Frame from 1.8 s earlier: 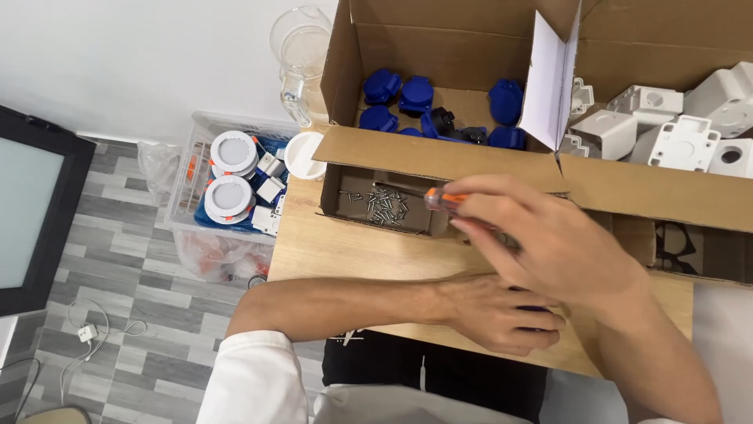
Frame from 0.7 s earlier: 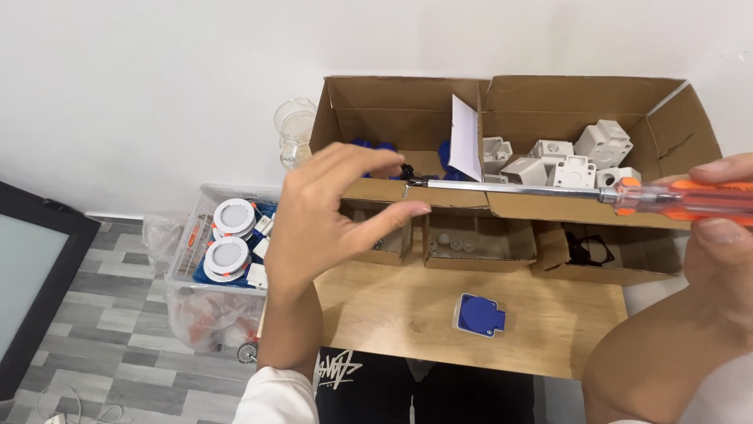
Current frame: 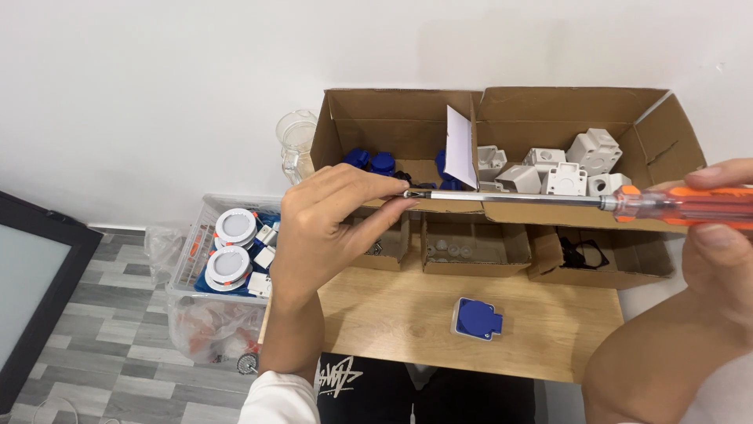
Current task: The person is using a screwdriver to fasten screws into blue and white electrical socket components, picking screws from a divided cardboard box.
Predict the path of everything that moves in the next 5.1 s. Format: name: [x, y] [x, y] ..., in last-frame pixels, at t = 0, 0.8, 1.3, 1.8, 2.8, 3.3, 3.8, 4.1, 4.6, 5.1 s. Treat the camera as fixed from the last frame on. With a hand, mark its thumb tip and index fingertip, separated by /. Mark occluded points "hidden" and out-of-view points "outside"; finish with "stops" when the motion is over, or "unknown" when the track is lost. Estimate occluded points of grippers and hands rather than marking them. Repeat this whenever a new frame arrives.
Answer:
orange-handled screwdriver: [626, 204] [607, 207] [608, 211] [655, 255] [553, 269] [530, 271] [520, 269] [520, 264] [524, 253] [530, 258]
blue-lidded socket with white base: [476, 318] [476, 318] [476, 318] [476, 318] [461, 313] [453, 311] stops
small silver screw: [407, 193] [408, 194] [417, 207] [481, 287] [495, 291] [492, 295] [489, 290] [488, 289] [490, 283] hidden
left hand: [412, 196]/[400, 192] [412, 195]/[402, 197] [419, 212]/[409, 206] [453, 331]/[463, 257] [463, 348]/[484, 299] [461, 349]/[476, 304] [463, 349]/[474, 302] [460, 343]/[476, 301] [460, 340]/[473, 298] [461, 337]/[471, 295]
right hand: [709, 221]/[721, 179] [663, 229]/[731, 224] [660, 234]/[698, 222] [733, 252]/outside [573, 282]/[575, 237] [548, 281]/[530, 249] [541, 279]/[512, 239] [519, 279]/[521, 240] [544, 259]/[518, 208] [494, 252]/[539, 242]

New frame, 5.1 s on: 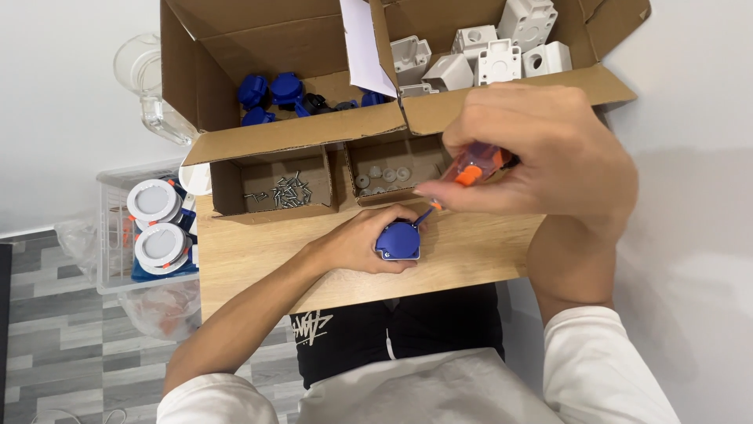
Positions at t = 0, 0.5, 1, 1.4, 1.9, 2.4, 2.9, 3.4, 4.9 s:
orange-handled screwdriver: [456, 184] [451, 192] [457, 183] [452, 195] [452, 190] [448, 203] [452, 197] [444, 195] [440, 200]
right hand: [414, 185]/[464, 161] [472, 174]/[457, 157] [414, 217]/[455, 147] [498, 178]/[458, 166] [404, 215]/[491, 171] [473, 225]/[457, 178] [457, 232]/[434, 153] [458, 200]/[460, 172] [487, 189]/[439, 211]

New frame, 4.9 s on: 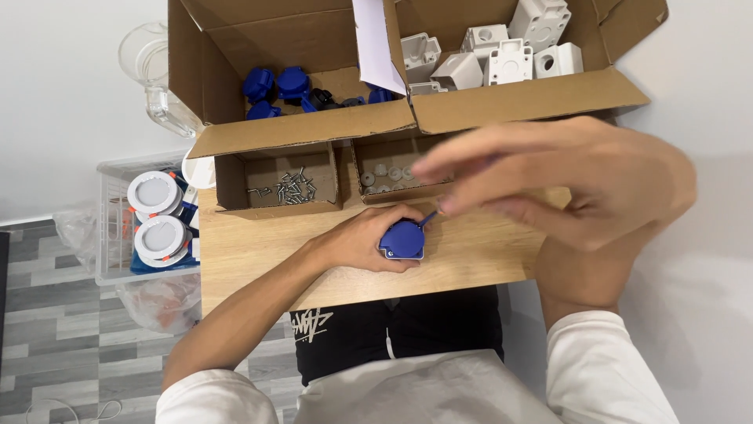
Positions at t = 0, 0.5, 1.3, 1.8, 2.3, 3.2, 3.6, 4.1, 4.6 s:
orange-handled screwdriver: [449, 201] [454, 189] [463, 198] [450, 217] [443, 185] [394, 182] [324, 166] [346, 147] [519, 102]
blue-lidded socket with white base: [402, 240] [402, 240] [402, 240] [405, 243] [404, 239] [409, 238] [411, 243] [413, 247] [385, 266]
small silver screw: hidden hidden hidden hidden hidden hidden hidden [276, 170] [293, 150]
left hand: [415, 268]/[421, 222] [414, 268]/[424, 220] [416, 268]/[421, 222] [417, 270]/[422, 223] [418, 265]/[422, 214] [422, 261]/[422, 217] [423, 257]/[425, 217] [436, 279]/[428, 237] [192, 176]/[152, 97]
right hand: [498, 191]/[448, 213] [409, 209]/[459, 174] [414, 220]/[440, 179] [499, 185]/[469, 218] [420, 188]/[453, 154] [438, 198]/[440, 186] [331, 174]/[327, 156] [364, 156]/[370, 130] [645, 112]/[597, 60]

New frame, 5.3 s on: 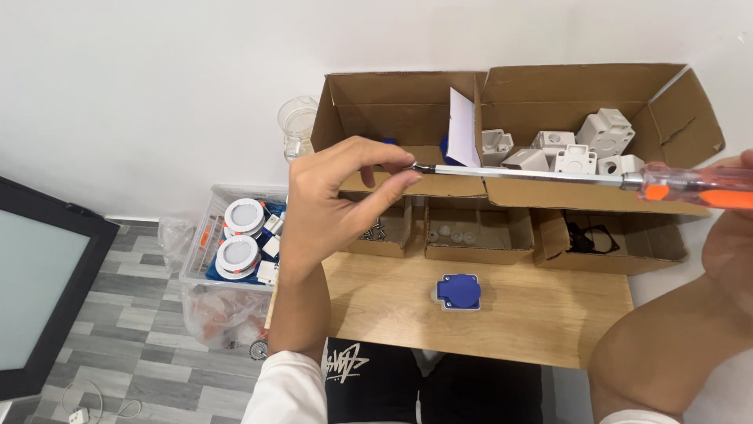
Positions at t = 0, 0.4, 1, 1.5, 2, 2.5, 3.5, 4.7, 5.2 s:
orange-handled screwdriver: [641, 184] [644, 185] [643, 181] [642, 185] [612, 186] [638, 244] [555, 253] [540, 244] [538, 245]
blue-lidded socket with white base: [459, 291] [459, 291] [459, 291] [459, 291] [459, 291] [459, 291] [474, 298] stops
small silver screw: [412, 167] [409, 169] [408, 175] [404, 168] [406, 171] [473, 263] [499, 270] [506, 256] [505, 259]
left hand: [416, 173]/[409, 166] [408, 173]/[403, 174] [404, 180]/[398, 181] [401, 171]/[395, 172] [397, 170]/[399, 170] [470, 279]/[495, 246] [477, 322]/[473, 289] [471, 330]/[495, 287] [474, 329]/[497, 290]
right hand: outside outside outside/[740, 154] outside/[746, 159] [712, 207]/outside [740, 261]/[706, 210] [582, 261]/[576, 226] [557, 319]/[545, 213] [533, 249]/[552, 221]

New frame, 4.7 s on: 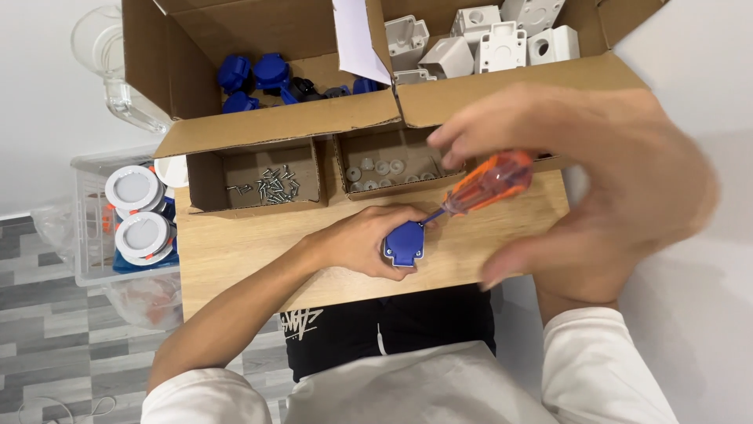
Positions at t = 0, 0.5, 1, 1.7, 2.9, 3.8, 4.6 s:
right hand: [491, 292]/[463, 154] [454, 206]/[473, 165] [516, 221]/[452, 205] [418, 226]/[459, 168] [512, 188]/[471, 177] [525, 188]/[461, 194] [487, 197]/[444, 151]

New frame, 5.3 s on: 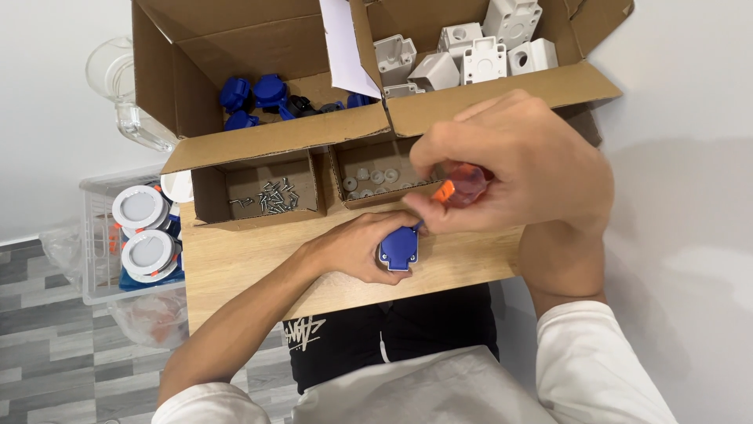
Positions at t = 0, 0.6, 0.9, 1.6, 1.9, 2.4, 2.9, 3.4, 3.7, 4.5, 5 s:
orange-handled screwdriver: [445, 194] [446, 205] [448, 200] [447, 213] [450, 197] [445, 204] [438, 203] [428, 198] [431, 196] [443, 210] [459, 208]
right hand: [409, 192]/[434, 178] [493, 181]/[451, 187] [429, 195]/[435, 184] [492, 199]/[455, 208] [435, 188]/[446, 175] [489, 195]/[440, 207] [453, 205]/[434, 188] [422, 221]/[405, 174] [402, 234]/[395, 209] [403, 222]/[428, 238] [463, 225]/[470, 212]

